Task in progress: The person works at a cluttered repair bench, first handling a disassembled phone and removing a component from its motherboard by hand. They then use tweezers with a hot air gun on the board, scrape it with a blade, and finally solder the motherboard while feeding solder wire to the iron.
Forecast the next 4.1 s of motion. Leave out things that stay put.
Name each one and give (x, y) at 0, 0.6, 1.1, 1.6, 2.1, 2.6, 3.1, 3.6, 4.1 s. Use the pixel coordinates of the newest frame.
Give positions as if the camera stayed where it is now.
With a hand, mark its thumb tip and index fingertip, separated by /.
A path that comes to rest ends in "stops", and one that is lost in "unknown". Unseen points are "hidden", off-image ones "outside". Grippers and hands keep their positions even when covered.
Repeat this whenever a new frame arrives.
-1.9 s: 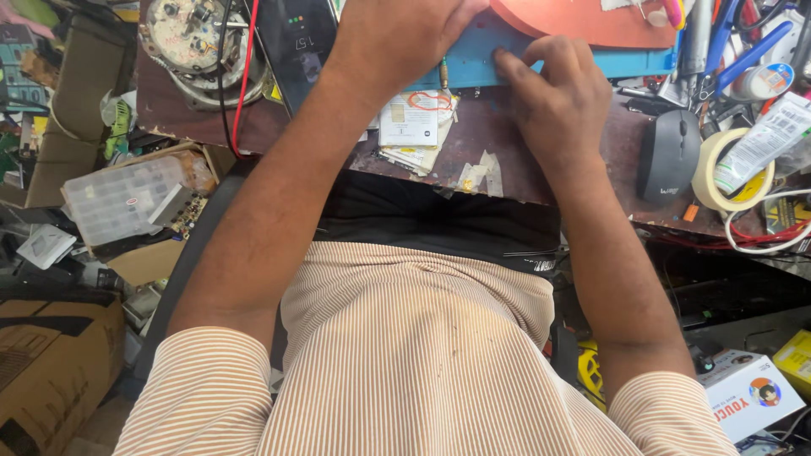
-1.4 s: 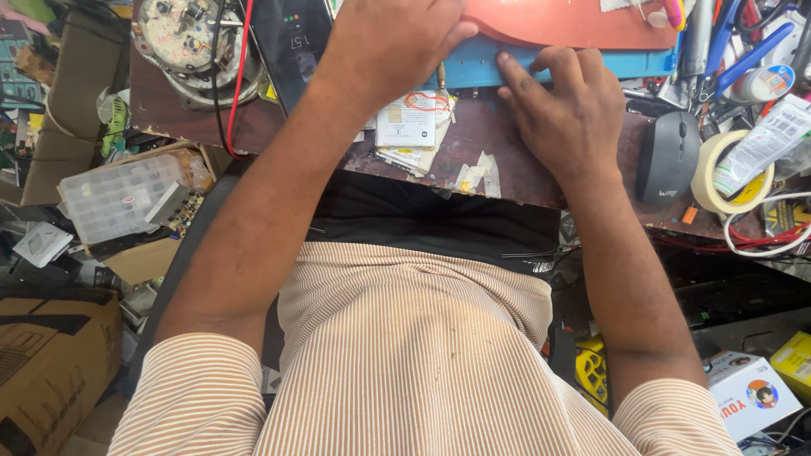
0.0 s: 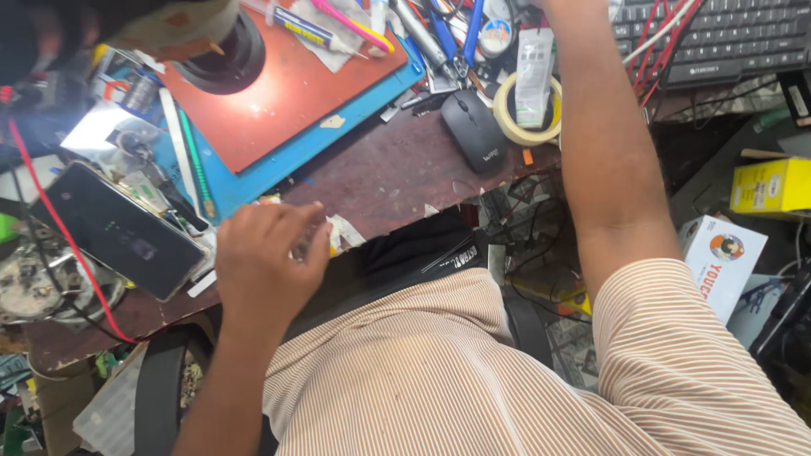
disassembled phone body: hidden (589, 0) (421, 215) (398, 260) (408, 260) (403, 256) (413, 258) (402, 264) (403, 276)
phone motherboard with copper shield: hidden hidden (403, 172) (392, 222) (409, 227) (403, 222) (416, 223) (401, 227) (408, 236)
left hand: (325, 227)/(315, 211) (433, 222)/(428, 204) (412, 215)/(396, 149) (368, 264)/(394, 195) (392, 283)/(403, 196) (386, 260)/(403, 193) (382, 264)/(411, 195) (362, 256)/(409, 199) (380, 267)/(414, 205)
right hand: (543, 5)/outside (557, 39)/outside (443, 279)/(450, 212) (418, 235)/(425, 206) (430, 239)/(446, 185) (422, 232)/(432, 183) (431, 234)/(446, 186) (423, 237)/(451, 202) (415, 262)/(417, 249)

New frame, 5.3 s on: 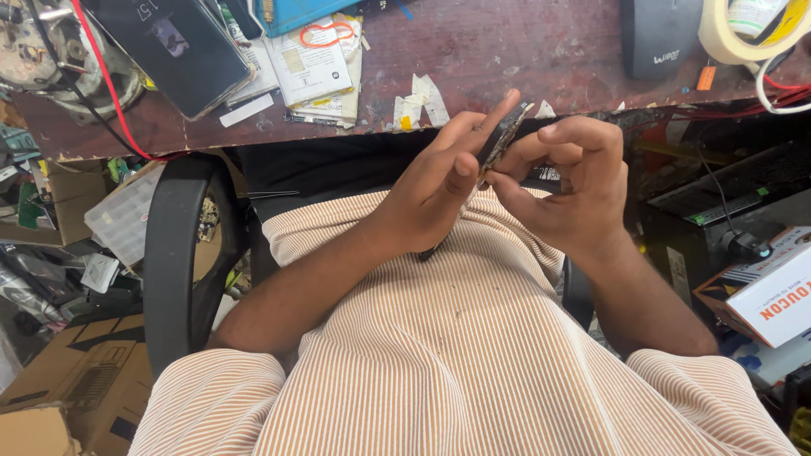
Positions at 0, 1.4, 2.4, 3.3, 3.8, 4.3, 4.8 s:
disassembled phone body: (482, 175) (438, 171) (482, 166) (431, 145) (350, 184) stops
phone motherboard with copper shield: (506, 137) (441, 128) hidden (432, 132) (324, 152) (332, 156) (336, 169)
green-handled blade tool: (267, 10) hidden hidden hidden hidden hidden (417, 163)
left hand: (464, 168)/(506, 97) (431, 160)/(445, 135) (474, 188)/(491, 125) (448, 161)/(441, 100) (359, 176)/(365, 128) (363, 184)/(370, 131) (370, 190)/(352, 129)
right hand: (492, 178)/(548, 130) (467, 172)/(478, 148) (517, 143)/(588, 59) (506, 149)/(580, 104) unknown

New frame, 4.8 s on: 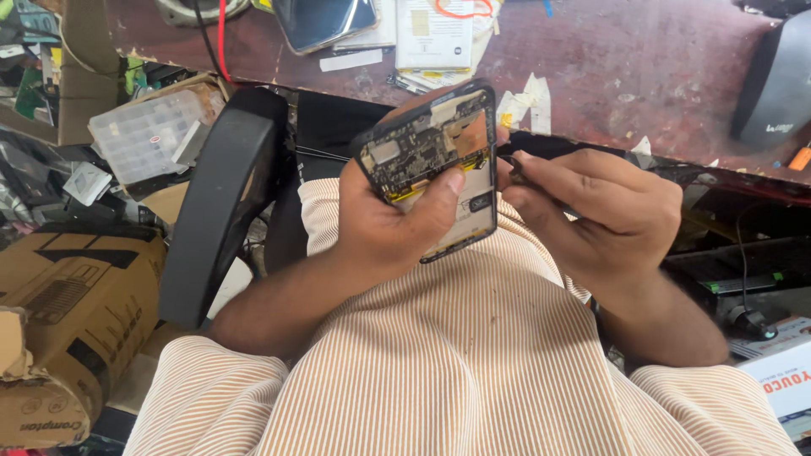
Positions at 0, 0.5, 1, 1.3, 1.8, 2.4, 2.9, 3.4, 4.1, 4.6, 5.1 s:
disassembled phone body: (437, 175) (436, 167) (443, 168) (447, 169) (444, 158) (453, 153) (454, 174) (405, 38) hidden hidden outside
phone motherboard with copper shield: (426, 149) (432, 157) (439, 159) (445, 165) (457, 158) (467, 154) (628, 39) (614, 67) (584, 83) stops
green-handled blade tool: (512, 166) (517, 164) (522, 164) (520, 165) (527, 183) (611, 191) (707, 99) (700, 122) (748, 141) outside outside
left hand: (454, 180)/(457, 113) (456, 184)/(450, 113) (462, 187)/(459, 116) (465, 186)/(462, 117) (467, 195)/(458, 110) (489, 199)/(467, 112) (470, 166)/(464, 115) (439, 66)/outside unknown
right hand: (509, 186)/(528, 155) (499, 184)/(523, 149) (499, 177)/(523, 147) (501, 177)/(520, 149) (533, 189)/(527, 164) (510, 185)/(556, 141) (633, 74)/(657, 58) (633, 96)/(651, 76) (757, 86)/(782, 16) outside outside

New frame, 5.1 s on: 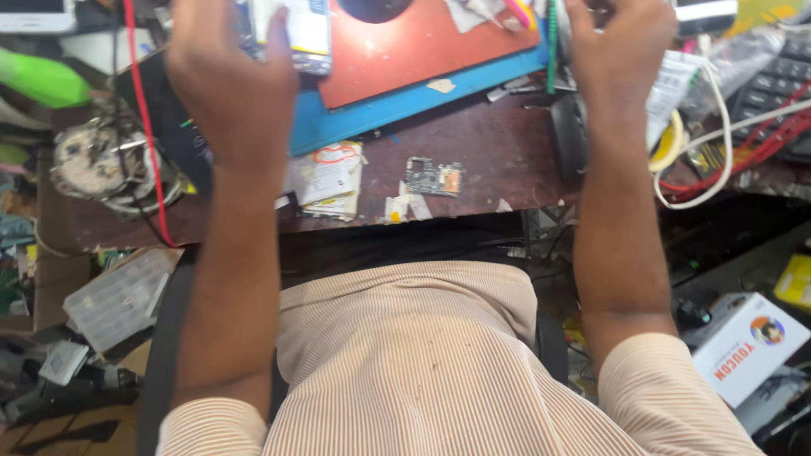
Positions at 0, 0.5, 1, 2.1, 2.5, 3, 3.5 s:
disassembled phone body: (294, 28) (303, 68) (303, 68) (303, 68) (303, 68) hidden hidden
green-handled blade tool: (551, 46) (535, 75) (535, 75) (535, 75) (535, 75) hidden hidden
metal tweezers: (279, 112) (279, 112) (248, 144) (581, 173) (548, 196) (540, 190) (541, 190)
left hand: (277, 14)/(241, 0) (380, 174)/(366, 181) (248, 180)/(244, 169) (424, 214)/(417, 186) (447, 198)/(440, 147) stops
right hand: outside (443, 101)/(448, 99) (480, 144)/(510, 112) (586, 168)/(592, 158) (510, 195)/(549, 187) (500, 193)/(544, 182) (503, 193)/(547, 182)

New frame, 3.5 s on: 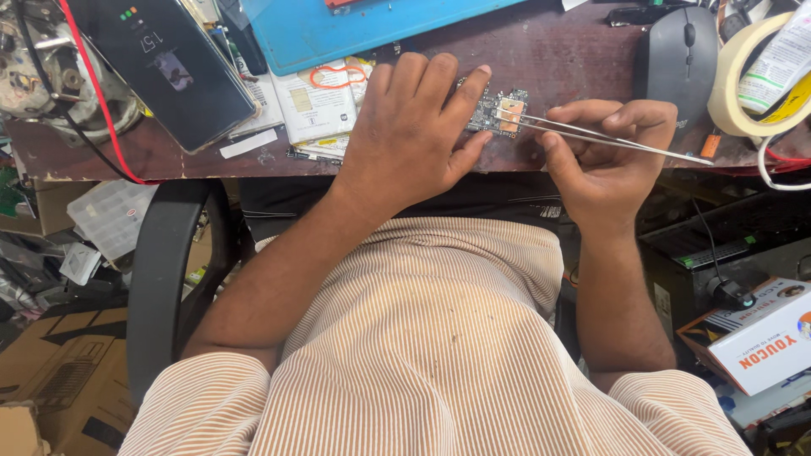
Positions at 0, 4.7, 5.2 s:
metal tweezers: (606, 138) (393, 110) (393, 107)
left hand: (485, 138)/(482, 66) (449, 119)/(440, 113) (450, 118)/(438, 116)

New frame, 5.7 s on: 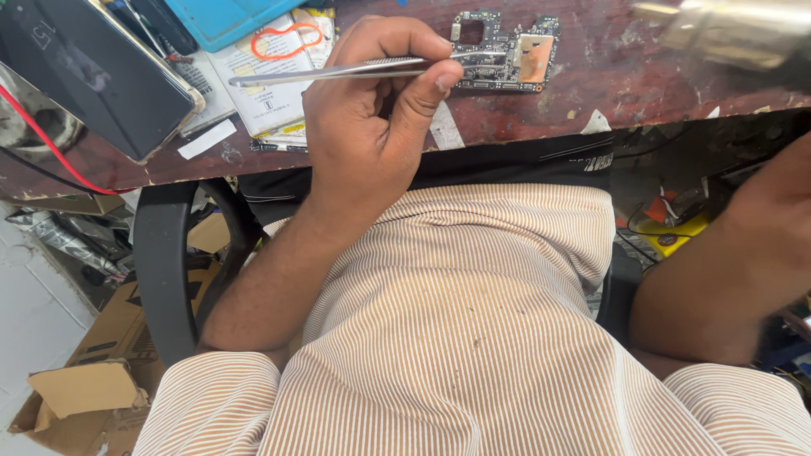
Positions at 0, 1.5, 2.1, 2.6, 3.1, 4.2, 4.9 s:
metal tweezers: (365, 70) (389, 76) (391, 75) stops
left hand: (450, 70)/(434, 63) (471, 73)/(452, 49) (473, 75)/(455, 52) (474, 73)/(454, 47) (473, 77)/(457, 47) stops

